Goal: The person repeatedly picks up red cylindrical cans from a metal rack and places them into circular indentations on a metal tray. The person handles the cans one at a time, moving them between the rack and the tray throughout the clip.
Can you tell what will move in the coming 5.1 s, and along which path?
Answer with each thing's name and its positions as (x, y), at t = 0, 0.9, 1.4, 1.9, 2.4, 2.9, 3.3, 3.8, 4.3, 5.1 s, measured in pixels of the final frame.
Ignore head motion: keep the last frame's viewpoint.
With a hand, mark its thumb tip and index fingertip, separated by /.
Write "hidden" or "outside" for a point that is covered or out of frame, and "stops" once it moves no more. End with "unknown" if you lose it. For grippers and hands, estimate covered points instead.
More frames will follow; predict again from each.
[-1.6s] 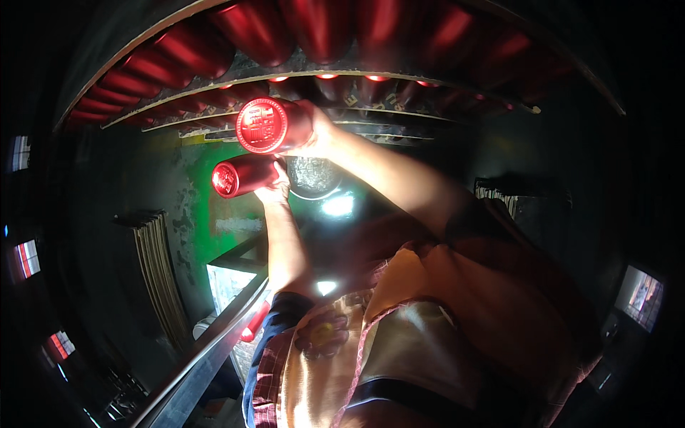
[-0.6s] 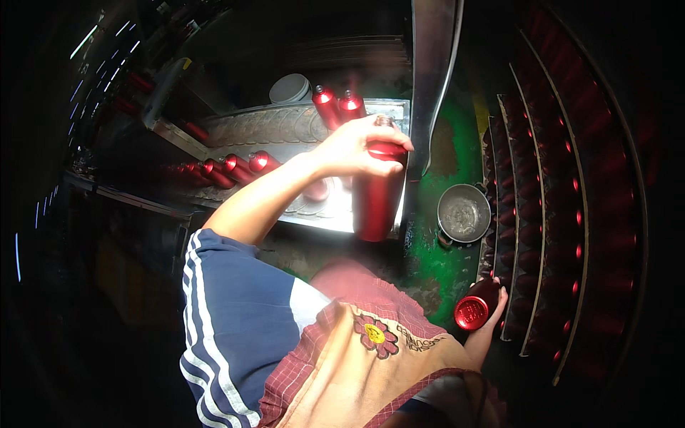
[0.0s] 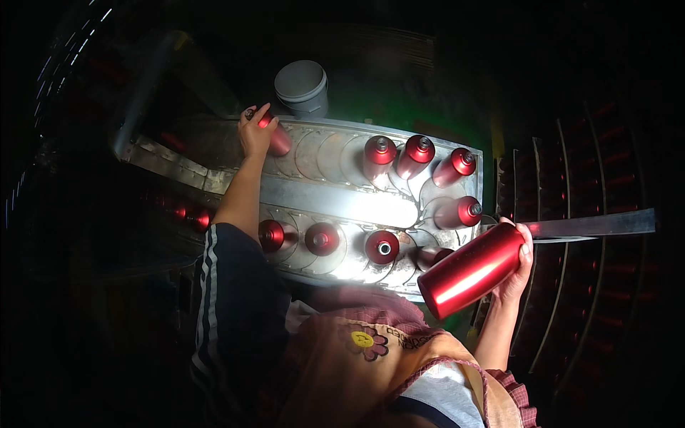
red metal bottle: (271, 133) (209, 140) (209, 140) (209, 140) hidden hidden hidden hidden hidden hidden
red metal bottle: (473, 270) (310, 141) (288, 142) (273, 154) (273, 154) hidden hidden hidden hidden hidden
left hand: (275, 120)/(269, 105) (316, 145)/(311, 128) (292, 131)/(287, 115) (387, 271)/(385, 256) (409, 269)/(402, 248) (346, 245)/(338, 237) (403, 261)/(393, 246) (519, 321)/(519, 316) (585, 286)/(586, 283) (633, 284)/(639, 277)
right hand: (525, 247)/(516, 223) (372, 169)/(367, 159) (467, 272)/(468, 266) (495, 337)/(496, 333) (510, 323)/(511, 318) (505, 282)/(504, 279) (510, 288)/(510, 285) (543, 342)/(544, 340) (587, 342)/(589, 339) (630, 306)/(635, 305)

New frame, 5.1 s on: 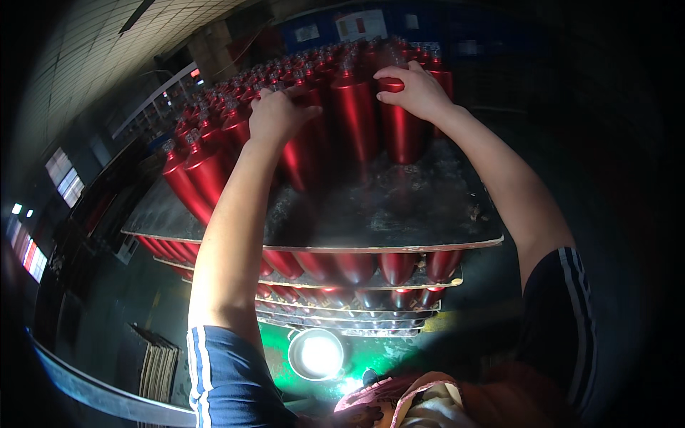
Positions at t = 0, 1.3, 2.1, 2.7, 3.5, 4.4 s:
red metal bottle: (303, 148) (246, 316) (267, 357) outside outside outside
red metal bottle: (402, 120) (282, 283) (309, 309) (328, 376) outside outside
left hand: (316, 114)/(301, 88) (243, 318)/(255, 308) (249, 347)/(258, 336) outside outside outside
right hand: (383, 96)/(380, 74) (281, 270)/(261, 288) (296, 302)/(284, 312) (317, 373)/(304, 381) outside (328, 374)/(319, 369)

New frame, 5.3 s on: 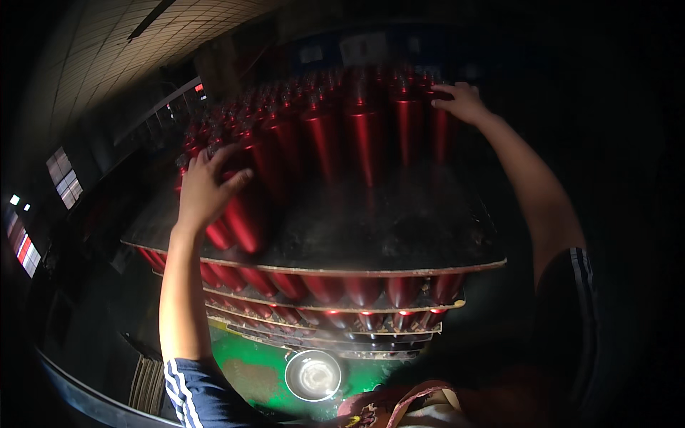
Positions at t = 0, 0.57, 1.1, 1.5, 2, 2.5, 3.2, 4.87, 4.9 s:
red metal bottle: (242, 205) (231, 226) (251, 385) (256, 354) (242, 351) (248, 353) outside hidden hidden
red metal bottle: (443, 126) (470, 149) (396, 361) (283, 332) (268, 326) (289, 330) outside hidden hidden
left hand: (244, 173)/(234, 148) (238, 219)/(223, 195) (207, 384)/(191, 362) (248, 353)/(259, 347) (247, 350)/(256, 344) (245, 353)/(252, 348) outside (407, 344)/(397, 325) (410, 338)/(401, 317)
right hand: (437, 107)/(437, 89) (477, 142)/(481, 121) (454, 324)/(443, 288) (285, 315)/(268, 321) (278, 312)/(255, 319) (292, 321)/(270, 333) outside (314, 351)/(297, 338) (318, 343)/(301, 331)

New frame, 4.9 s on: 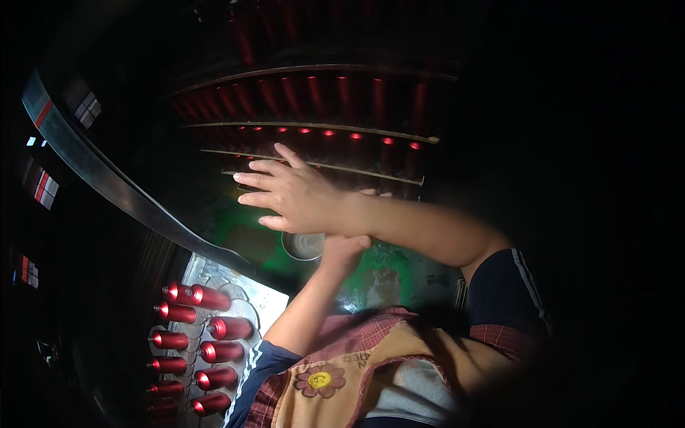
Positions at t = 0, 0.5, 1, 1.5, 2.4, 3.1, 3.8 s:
red metal bottle: hidden outside (364, 8) (344, 8) (258, 174) (250, 176) (262, 327)
red metal bottle: hidden outside (398, 4) (434, 18) (290, 135) (286, 144) (288, 225)
left hand: (373, 235)/(372, 205) (353, 47)/(355, 26) outside (351, 5)/outside (251, 178)/(265, 174) (256, 180)/(268, 173) (234, 327)/(241, 321)
right hand: (262, 220)/(244, 201) (402, 38)/(393, 15) outside (455, 15)/(461, 4) (305, 127)/(287, 136) (296, 143)/(279, 153) (289, 220)/(277, 235)

